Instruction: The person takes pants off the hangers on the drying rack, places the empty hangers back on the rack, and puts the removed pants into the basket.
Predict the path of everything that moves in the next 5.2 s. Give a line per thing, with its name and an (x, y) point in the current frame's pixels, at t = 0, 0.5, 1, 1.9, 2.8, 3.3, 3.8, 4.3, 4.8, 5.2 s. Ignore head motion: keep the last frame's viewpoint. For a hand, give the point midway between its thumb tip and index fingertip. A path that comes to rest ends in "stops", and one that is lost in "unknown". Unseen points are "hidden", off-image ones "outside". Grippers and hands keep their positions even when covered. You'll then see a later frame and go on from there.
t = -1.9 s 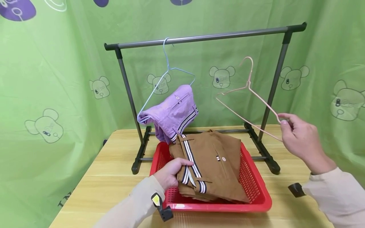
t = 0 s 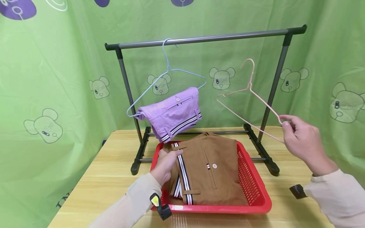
brown pants: (206, 170) (208, 171) (208, 171) (215, 174) (213, 173) (213, 174) (209, 173) stops
pink wire hanger: (251, 103) (251, 99) (251, 92) (248, 79) (253, 73) (251, 75) (248, 78) (248, 79) (248, 80) (249, 83)
left hand: (183, 149) (190, 148) (214, 156) (219, 178) (216, 180) (216, 182) (216, 182) (216, 182) (216, 182) (211, 175)
right hand: (289, 118) (289, 116) (291, 109) (288, 97) (292, 92) (289, 92) (286, 94) (285, 95) (285, 98) (292, 105)

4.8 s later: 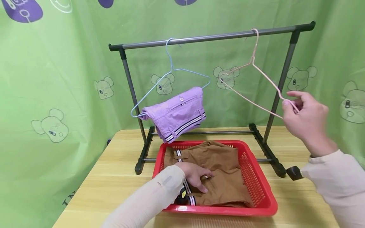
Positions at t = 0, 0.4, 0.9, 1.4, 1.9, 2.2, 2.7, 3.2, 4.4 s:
left hand: (220, 183) (216, 176) (201, 157) (189, 137) (178, 117) (169, 108) (161, 92) (156, 88) (155, 97)
right hand: (292, 98) (300, 104) (312, 114) (305, 135) (284, 147) (284, 152) (269, 158) (261, 162) (261, 162)

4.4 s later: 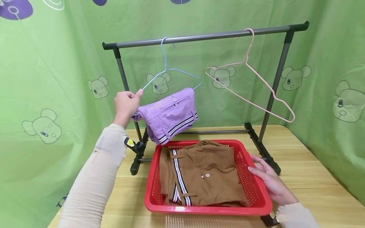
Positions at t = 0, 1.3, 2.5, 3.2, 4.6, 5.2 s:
light blue wire hanger: (167, 81) (168, 81) (169, 73) (170, 72) (171, 75) (171, 80)
purple pants: (169, 116) (170, 115) (172, 109) (174, 109) (174, 113) (174, 118)
left hand: (150, 97) (149, 92) (150, 88) (150, 88) (149, 92) (150, 96)
right hand: (256, 161) (257, 160) (257, 161) (257, 161) (257, 161) (266, 155)

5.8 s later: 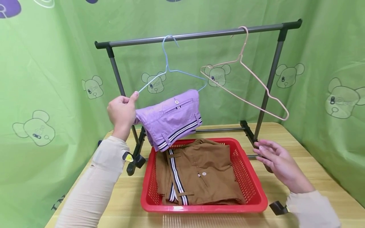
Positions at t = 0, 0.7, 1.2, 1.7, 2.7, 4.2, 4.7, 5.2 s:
purple pants: (171, 119) (170, 120) (172, 120) (173, 120) (174, 118) (180, 115) stops
left hand: (146, 98) (146, 100) (148, 100) (149, 100) (151, 98) (153, 97) (154, 99) (154, 102)
right hand: (267, 144) (246, 132) (225, 131) (215, 135) (194, 132) (196, 119) stops

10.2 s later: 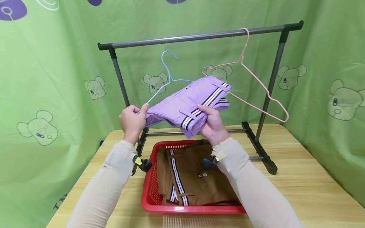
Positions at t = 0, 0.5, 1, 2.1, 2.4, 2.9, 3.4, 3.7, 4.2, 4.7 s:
light blue wire hanger: (171, 87) (169, 89) (168, 89) (161, 91) (160, 90) (159, 87) (157, 81) (156, 77) stops
purple pants: (190, 105) (191, 105) (191, 105) (192, 111) (188, 116) (187, 122) (185, 127) (185, 129) (186, 134) (187, 139)
left hand: (154, 109) (152, 110) (152, 110) (148, 110) (148, 109) (146, 107) (145, 104) (145, 102) stops
right hand: (205, 102) (206, 102) (208, 102) (211, 106) (208, 109) (205, 115) (204, 120) (202, 121) (203, 125) (205, 130)

